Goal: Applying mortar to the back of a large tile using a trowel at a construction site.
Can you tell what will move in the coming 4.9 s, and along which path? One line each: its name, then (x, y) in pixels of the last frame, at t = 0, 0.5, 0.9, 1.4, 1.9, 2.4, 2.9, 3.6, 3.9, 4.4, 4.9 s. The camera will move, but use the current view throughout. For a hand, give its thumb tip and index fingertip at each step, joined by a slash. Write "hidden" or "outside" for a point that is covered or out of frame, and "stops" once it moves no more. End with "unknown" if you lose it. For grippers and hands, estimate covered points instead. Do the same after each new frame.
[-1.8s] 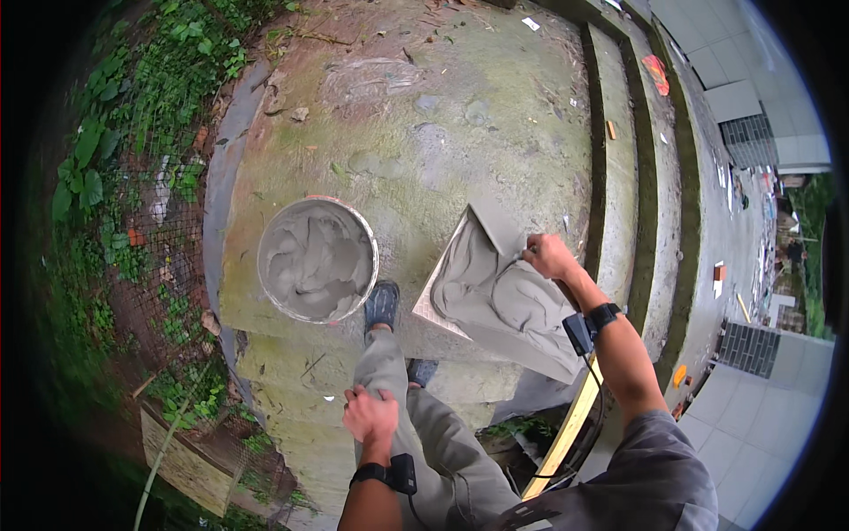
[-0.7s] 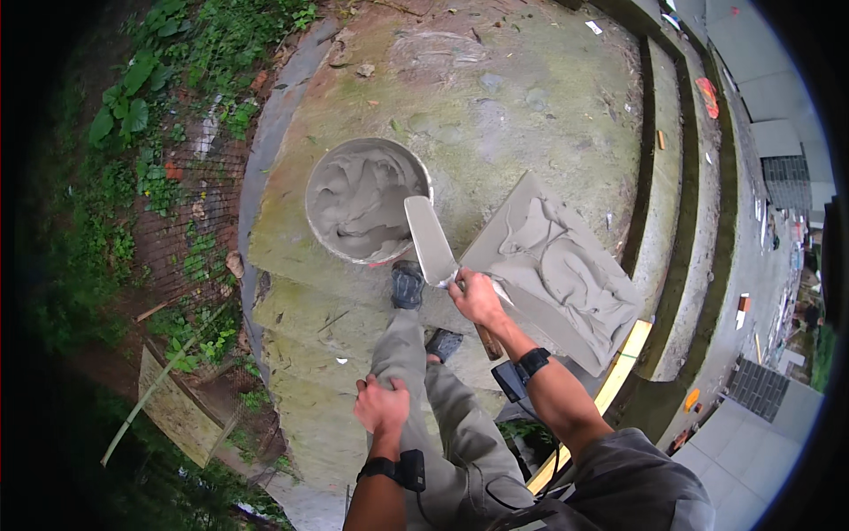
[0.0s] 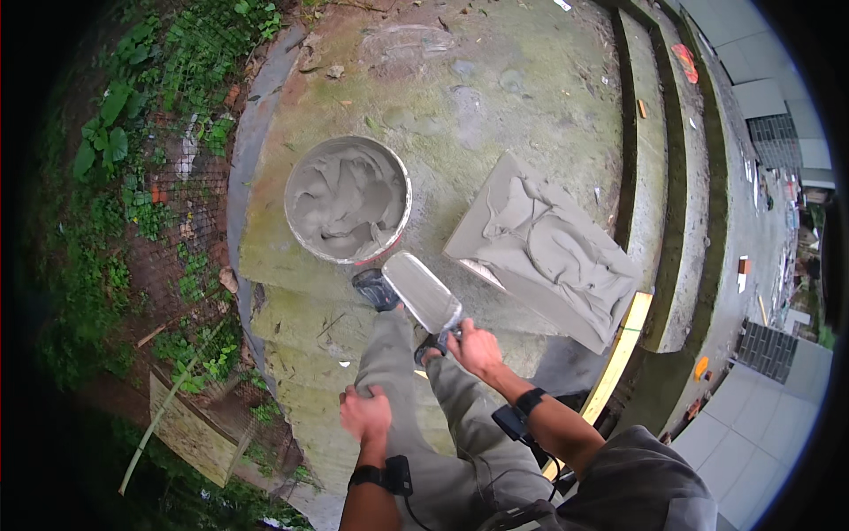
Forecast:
metal trowel with wooden handle: (432, 303) (492, 285) (433, 304) (382, 264) (467, 303) (527, 325) (569, 274) (583, 230) (644, 285) (632, 302) (581, 424)
left hand: (372, 387)/(356, 389) (376, 387)/(358, 387) (373, 388)/(353, 388) (374, 389)/(355, 389) (382, 365)/(360, 362) (405, 340)/(381, 332) (420, 332)/(396, 324) (424, 318)/(402, 310) (425, 309)/(404, 298) (422, 302)/(402, 291) (473, 290)/(462, 270)
right hand: (449, 337)/(466, 332) (494, 321)/(503, 323) (450, 337)/(462, 336) (396, 294)/(411, 292) (464, 348)/(478, 345) (517, 364)/(522, 364) (560, 303)/(554, 307) (584, 246)/(578, 263) (642, 289)/(631, 302) (630, 309)/(619, 315) (573, 429)/(560, 441)

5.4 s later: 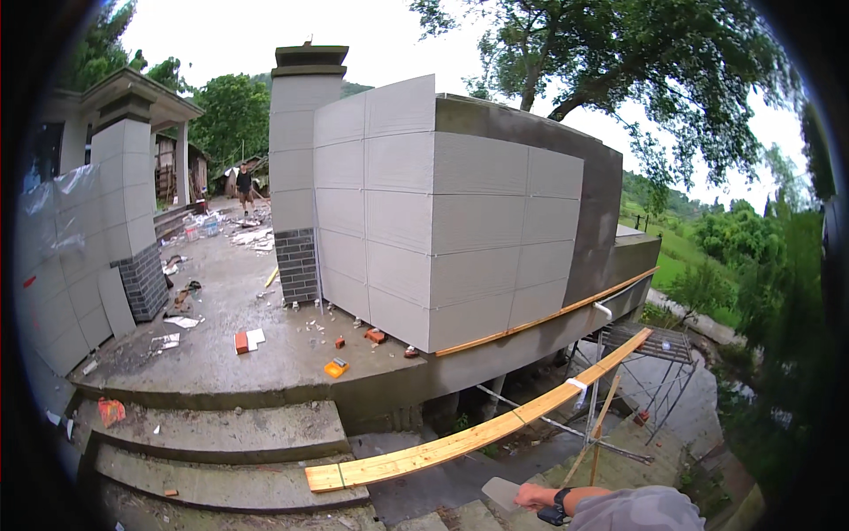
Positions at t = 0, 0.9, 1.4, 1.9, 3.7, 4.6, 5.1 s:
metal trowel with wooden handle: (505, 494) (451, 507) outside outside outside outside hidden
right hand: (510, 501)/(527, 507) (466, 508)/(479, 511) outside outside outside outside unknown

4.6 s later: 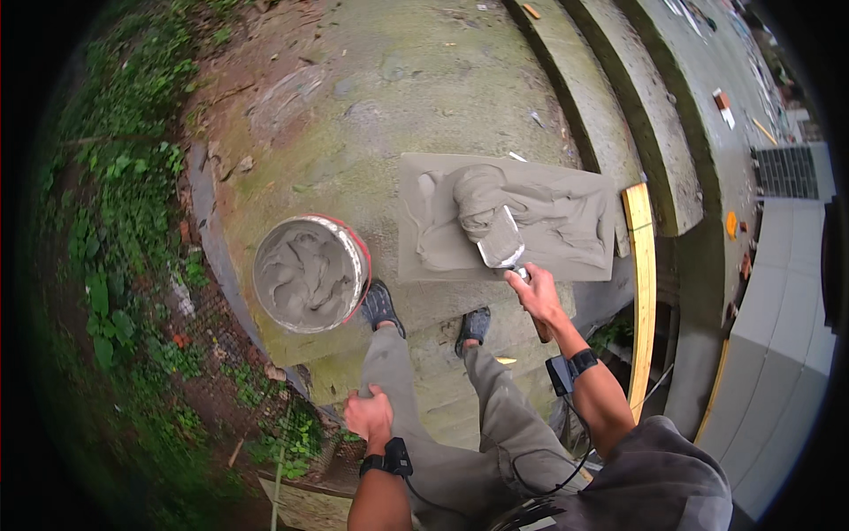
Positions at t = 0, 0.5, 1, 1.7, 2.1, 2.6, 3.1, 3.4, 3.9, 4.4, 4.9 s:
metal trowel with wooden handle: (503, 248) (342, 281) (385, 308) (376, 311) (448, 244) (548, 233) (560, 216) (542, 252) (604, 232) (592, 283) (464, 246)
left hand: (373, 387)/(357, 393) (381, 399)/(371, 406) (385, 402)/(377, 412) (374, 395)/(361, 401) (364, 384)/(350, 390) (360, 373)/(346, 380) (366, 368)/(350, 373) (367, 364)/(350, 370) (362, 368)/(346, 372) (365, 368)/(349, 377) (370, 373)/(356, 380)
right hand: (508, 275)/(520, 282) (381, 318)/(384, 301) (429, 321)/(415, 302) (394, 334)/(411, 328) (468, 275)/(484, 266) (563, 254)/(570, 250) (576, 236)/(580, 236) (558, 273)/(565, 280) (622, 253)/(627, 253) (599, 306)/(601, 316) (486, 274)/(495, 272)

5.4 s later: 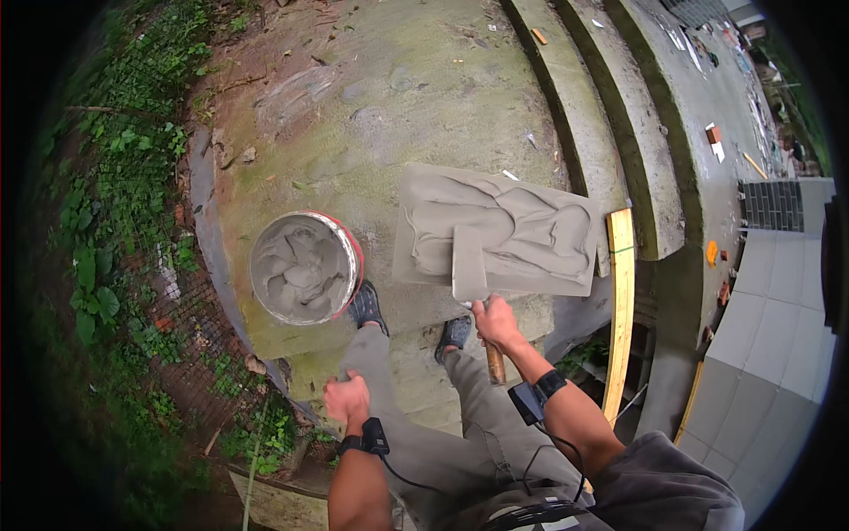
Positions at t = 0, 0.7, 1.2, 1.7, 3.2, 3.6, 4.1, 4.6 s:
metal trowel with wooden handle: (470, 277) (443, 292) (466, 291) (543, 303) (348, 279) (375, 313) (345, 295) (431, 273)
left hand: (347, 375)/(334, 383) (354, 375)/(340, 382) (352, 375)/(337, 381) (348, 373)/(333, 380) (355, 390)/(344, 399) (361, 399)/(352, 408) (367, 391)/(353, 397) (348, 379)/(334, 387)
right hand: (475, 300)/(483, 311) (454, 319)/(469, 315) (480, 319)/(492, 319) (539, 337)/(550, 344) (385, 321)/(386, 305) (413, 332)/(413, 325) (359, 319)/(377, 318) (440, 308)/(456, 302)

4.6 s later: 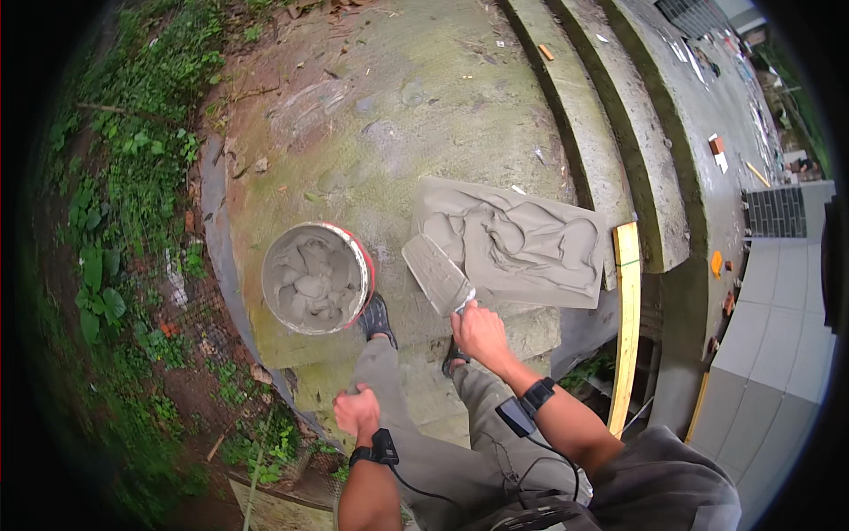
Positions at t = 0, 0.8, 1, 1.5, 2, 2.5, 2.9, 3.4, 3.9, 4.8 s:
metal trowel with wooden handle: (446, 284) (476, 305) (423, 309) (425, 314) (508, 320) (356, 306) (396, 292) (496, 268) (522, 262) (542, 282)
left hand: (360, 388)/(346, 396) (358, 385)/(343, 391) (359, 392)/(344, 396) (358, 395)/(343, 400) (361, 389)/(345, 393) (371, 394)/(358, 401) (359, 383)/(345, 388) (358, 370)/(342, 375) stops
right hand: (454, 319)/(470, 314) (474, 347)/(487, 351) (431, 345)/(443, 348) (441, 344)/(449, 343) (523, 355)/(532, 354) (362, 320)/(368, 331) (422, 322)/(439, 319) (507, 292)/(518, 294) (528, 288)/(538, 291) (540, 305)/(549, 311)

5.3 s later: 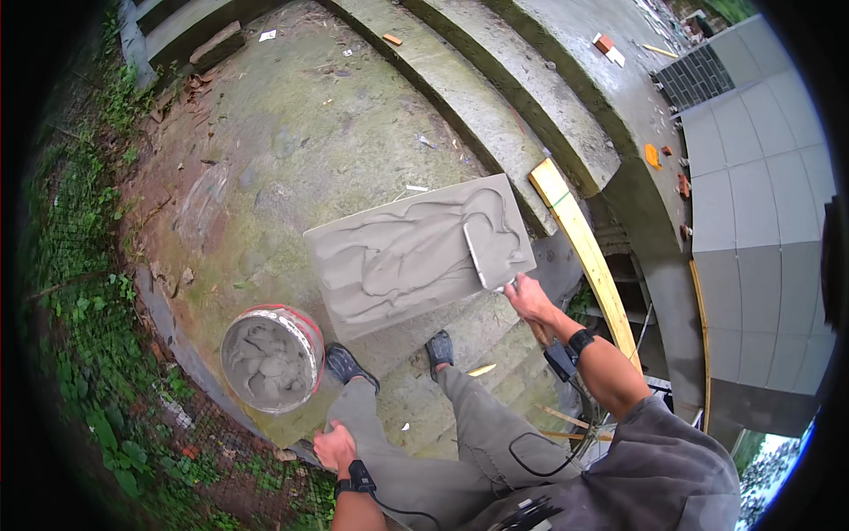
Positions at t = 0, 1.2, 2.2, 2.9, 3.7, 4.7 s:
metal trowel with wooden handle: (492, 264) (519, 286) (470, 299) (383, 319) (399, 297) (472, 242)
left hand: (333, 424)/(322, 433) (337, 426)/(327, 433) (340, 432)/(333, 443) (346, 430)/(340, 440) (344, 430)/(338, 440) (385, 519)/(385, 517)
right hand: (511, 283)/(523, 280) (539, 311)/(548, 301) (485, 327)/(495, 321) (409, 337)/(417, 328) (429, 302)/(434, 291) (490, 258)/(490, 260)

